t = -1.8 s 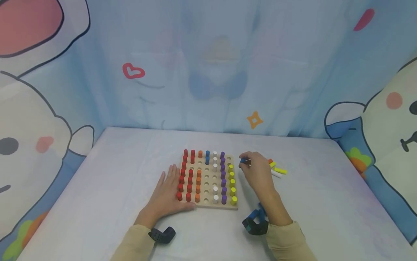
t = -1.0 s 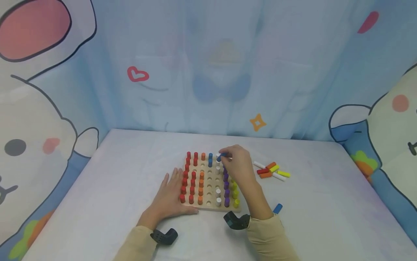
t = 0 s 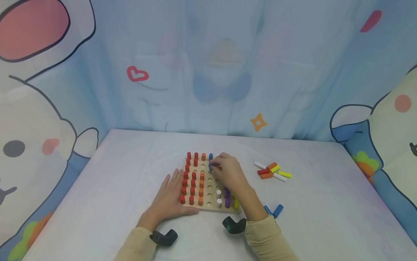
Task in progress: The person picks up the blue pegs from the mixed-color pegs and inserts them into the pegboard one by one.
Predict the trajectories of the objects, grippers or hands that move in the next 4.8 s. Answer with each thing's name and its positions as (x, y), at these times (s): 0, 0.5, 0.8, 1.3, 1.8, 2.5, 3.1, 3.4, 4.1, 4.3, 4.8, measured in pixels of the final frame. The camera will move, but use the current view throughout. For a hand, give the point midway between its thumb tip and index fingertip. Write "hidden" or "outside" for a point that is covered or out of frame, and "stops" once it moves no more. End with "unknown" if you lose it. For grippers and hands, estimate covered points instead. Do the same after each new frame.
right hand: (223, 165) (221, 167) (221, 167) (220, 168) (221, 168) (220, 169) (219, 169) (219, 169) (235, 165) (252, 169) (285, 197)

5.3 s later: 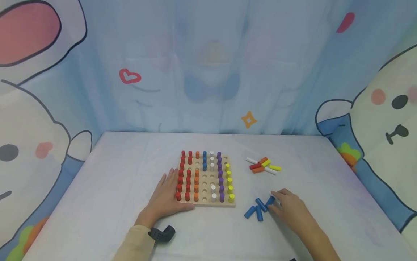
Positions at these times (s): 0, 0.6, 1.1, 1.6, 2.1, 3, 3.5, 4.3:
blue wooden peg: (270, 201) (270, 200) (268, 195) (260, 187) (249, 181) (240, 172) (238, 171) (239, 168)
right hand: (280, 199) (280, 200) (278, 195) (270, 186) (258, 180) (247, 171) stops

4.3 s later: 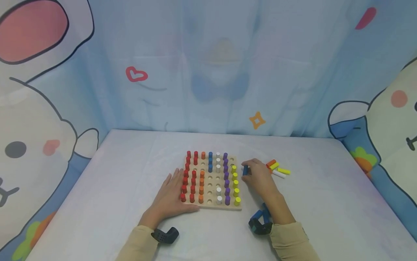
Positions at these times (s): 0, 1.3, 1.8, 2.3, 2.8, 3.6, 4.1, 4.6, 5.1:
blue wooden peg: (246, 170) (236, 162) (224, 166) (216, 172) (212, 176) stops
right hand: (253, 170) (249, 159) (236, 167) (227, 172) (223, 176) (220, 175) (219, 174) (221, 174) (237, 168)

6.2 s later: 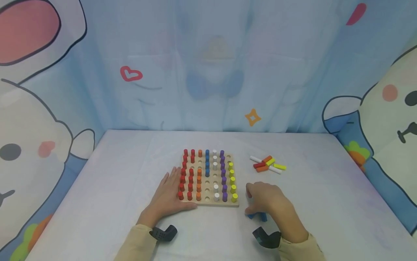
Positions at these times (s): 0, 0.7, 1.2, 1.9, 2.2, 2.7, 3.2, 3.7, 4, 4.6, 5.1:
blue wooden peg: (251, 215) (250, 204) (249, 200) (246, 186) (246, 183) (246, 181) (246, 179) (245, 177) (244, 176) (239, 172) (228, 170)
right hand: (258, 204) (258, 205) (256, 201) (254, 187) (253, 184) (252, 182) (252, 179) (250, 177) (250, 175) (249, 171) (240, 170)

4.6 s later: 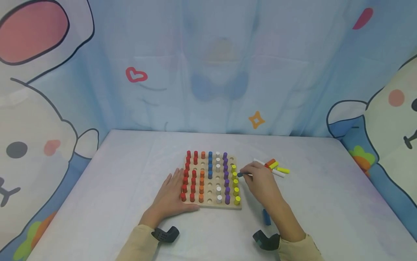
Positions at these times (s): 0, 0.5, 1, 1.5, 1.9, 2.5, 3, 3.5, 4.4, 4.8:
blue wooden peg: (242, 174) (231, 172) (221, 178) (214, 181) (212, 182) stops
right hand: (252, 174) (243, 172) (231, 177) (224, 180) (221, 183) (219, 182) (219, 181) (219, 181) (224, 178) (243, 177)

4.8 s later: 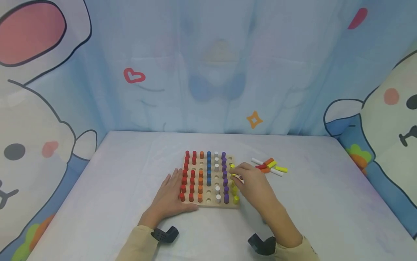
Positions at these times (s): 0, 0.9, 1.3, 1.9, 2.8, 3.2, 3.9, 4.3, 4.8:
blue wooden peg: (268, 206) (268, 206) (268, 206) (262, 197) (253, 185) (252, 184) (251, 182) (250, 183) (245, 179)
right hand: (241, 176) (275, 194) (274, 201) (270, 196) (260, 184) (260, 184) (258, 182) (257, 185) (255, 178)

